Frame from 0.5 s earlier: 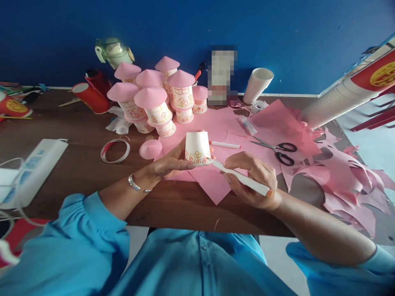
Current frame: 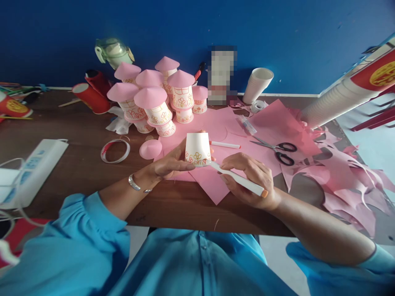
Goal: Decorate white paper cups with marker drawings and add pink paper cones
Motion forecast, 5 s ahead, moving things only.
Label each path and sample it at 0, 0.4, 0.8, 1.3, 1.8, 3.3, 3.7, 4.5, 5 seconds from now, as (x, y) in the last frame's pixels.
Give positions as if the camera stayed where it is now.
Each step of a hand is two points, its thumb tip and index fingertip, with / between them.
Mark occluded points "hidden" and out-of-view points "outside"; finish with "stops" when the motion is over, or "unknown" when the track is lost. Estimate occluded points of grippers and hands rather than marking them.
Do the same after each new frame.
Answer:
white marker with orange end: (237, 178) (237, 177) (242, 180) (225, 181) (242, 183) (232, 177) (234, 177) (233, 183) (241, 161)
left hand: (198, 168)/(209, 137) (198, 168)/(209, 139) (197, 169)/(209, 141) (197, 164)/(207, 137) (195, 160)/(205, 135) (200, 169)/(209, 138) (200, 168)/(210, 140) (198, 163)/(206, 129) (199, 168)/(203, 128)
right hand: (222, 173)/(221, 171) (223, 172)/(222, 169) (226, 175)/(224, 170) (217, 181)/(208, 173) (226, 177)/(219, 172) (221, 174)/(217, 169) (221, 173)/(219, 170) (221, 181)/(217, 176) (227, 167)/(222, 154)

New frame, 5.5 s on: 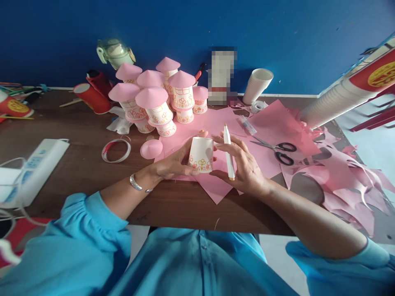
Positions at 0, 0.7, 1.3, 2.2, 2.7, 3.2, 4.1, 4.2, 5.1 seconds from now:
white paper cup with flower drawings: (201, 155) (203, 152) (199, 145) stops
white marker with orange end: (229, 152) (233, 148) (232, 144) (231, 143) (233, 147) (238, 145) (247, 144) (247, 145) (232, 147)
left hand: (198, 174)/(209, 135) (202, 175)/(206, 130) (204, 168)/(198, 125) (207, 168)/(197, 129) (204, 168)/(198, 127) (199, 165)/(201, 130) (201, 166)/(203, 130) (202, 166)/(204, 130) (209, 166)/(198, 128)
right hand: (210, 172)/(214, 147) (212, 167)/(219, 140) (219, 157)/(221, 139) (220, 153)/(218, 136) (223, 151)/(216, 141) (229, 146)/(224, 133) (235, 137)/(229, 134) (235, 137)/(230, 134) (224, 146)/(220, 137)

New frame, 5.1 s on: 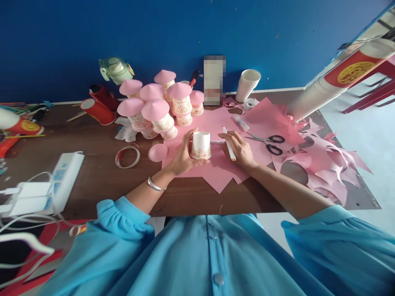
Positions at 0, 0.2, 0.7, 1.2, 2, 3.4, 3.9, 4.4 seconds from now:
white paper cup with flower drawings: (201, 146) (202, 147) (206, 146) (207, 147) (197, 146) hidden (207, 156) (207, 156)
white marker with orange end: (229, 144) (226, 145) (234, 142) (232, 141) (218, 143) (223, 146) (252, 161) (242, 162)
orange marker cap: hidden hidden hidden hidden (201, 132) hidden (204, 144) (206, 147)
left hand: (210, 162)/(198, 130) (211, 165)/(199, 130) (218, 163)/(200, 125) (212, 164)/(200, 134) (204, 158)/(191, 140) (218, 148)/(213, 154) (203, 137)/(205, 141) (205, 143)/(208, 146)
right hand: (222, 144)/(217, 136) (220, 145)/(216, 137) (220, 147)/(223, 130) (218, 144)/(219, 131) (222, 147)/(212, 142) (216, 150)/(201, 147) (245, 157)/(239, 151) (233, 162)/(233, 159)

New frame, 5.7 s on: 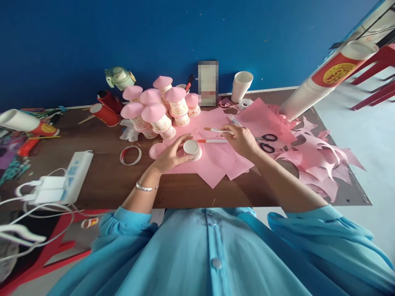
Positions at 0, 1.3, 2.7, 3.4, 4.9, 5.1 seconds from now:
white paper cup with flower drawings: (193, 150) (196, 138) (193, 135) (195, 136) (199, 140) (199, 140)
white marker with orange end: (219, 131) (222, 128) (222, 128) (227, 120) (209, 134) (211, 136)
orange marker cap: (207, 129) (211, 121) (211, 121) (215, 112) (183, 123) (183, 126)
left hand: (194, 158)/(192, 135) (193, 131)/(197, 130) (189, 129)/(192, 128) (194, 133)/(192, 125) (192, 138)/(193, 125) (196, 139)/(197, 140)
right hand: (224, 134)/(219, 131) (238, 128)/(237, 125) (239, 126)/(239, 120) (234, 127)/(234, 127) (222, 138)/(213, 138) (219, 142)/(216, 136)

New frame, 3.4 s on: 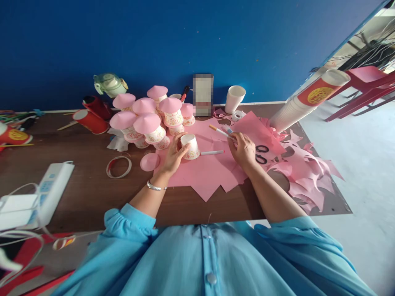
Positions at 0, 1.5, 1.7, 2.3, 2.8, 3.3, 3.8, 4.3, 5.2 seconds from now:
white paper cup with flower drawings: (190, 147) (196, 153) (196, 153) (196, 153) (196, 153) (196, 153) (196, 153) (196, 153) (199, 151)
white marker with orange end: (222, 132) (206, 150) (208, 151) (209, 145) (214, 149) stops
white marker with red end: (212, 153) (212, 153) (212, 153) (212, 153) (212, 134) (207, 144) (229, 131) (239, 131) (228, 156)
orange marker cap: (212, 127) (185, 145) (184, 148) (198, 140) hidden hidden hidden hidden hidden
red marker cap: (207, 136) (207, 136) (207, 136) (207, 136) (202, 130) (191, 144) (187, 143) hidden hidden
left hand: (189, 144)/(187, 135) (189, 150)/(189, 137) (193, 152)/(194, 153) (186, 143)/(186, 140) (184, 143)/(184, 134) (189, 144)/(191, 144) (190, 142)/(192, 142) (199, 164)/(197, 139) (209, 162)/(204, 145)
right hand: (228, 138)/(228, 137) (220, 153)/(210, 152) (217, 156)/(212, 150) (218, 148)/(214, 148) (221, 140)/(217, 138) (209, 145)/(209, 144) (234, 131)/(236, 132) (239, 129)/(241, 130) (221, 154)/(220, 151)

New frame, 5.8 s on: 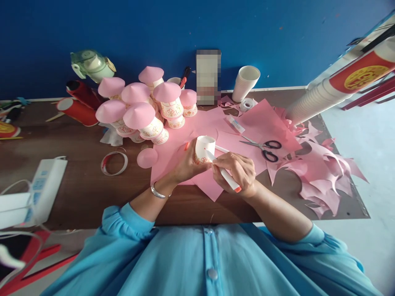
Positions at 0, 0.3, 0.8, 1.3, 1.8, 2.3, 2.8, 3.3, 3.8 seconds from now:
white marker with red end: (224, 172) (223, 170) (229, 166) (231, 164) (229, 166) (220, 173) stops
left hand: (216, 164)/(209, 144) (216, 164)/(208, 143) (214, 162)/(208, 144) (213, 161)/(207, 150) (209, 160)/(203, 144) (212, 162)/(204, 141) (214, 162)/(205, 140) (212, 162)/(202, 138) (211, 160)/(202, 140)
right hand: (215, 164)/(211, 166) (216, 162)/(211, 165) (222, 157)/(219, 162) (224, 155)/(221, 159) (221, 159)/(221, 164) (211, 165)/(210, 168) (210, 163)/(208, 164) (210, 165)/(208, 169) (210, 165)/(209, 169)

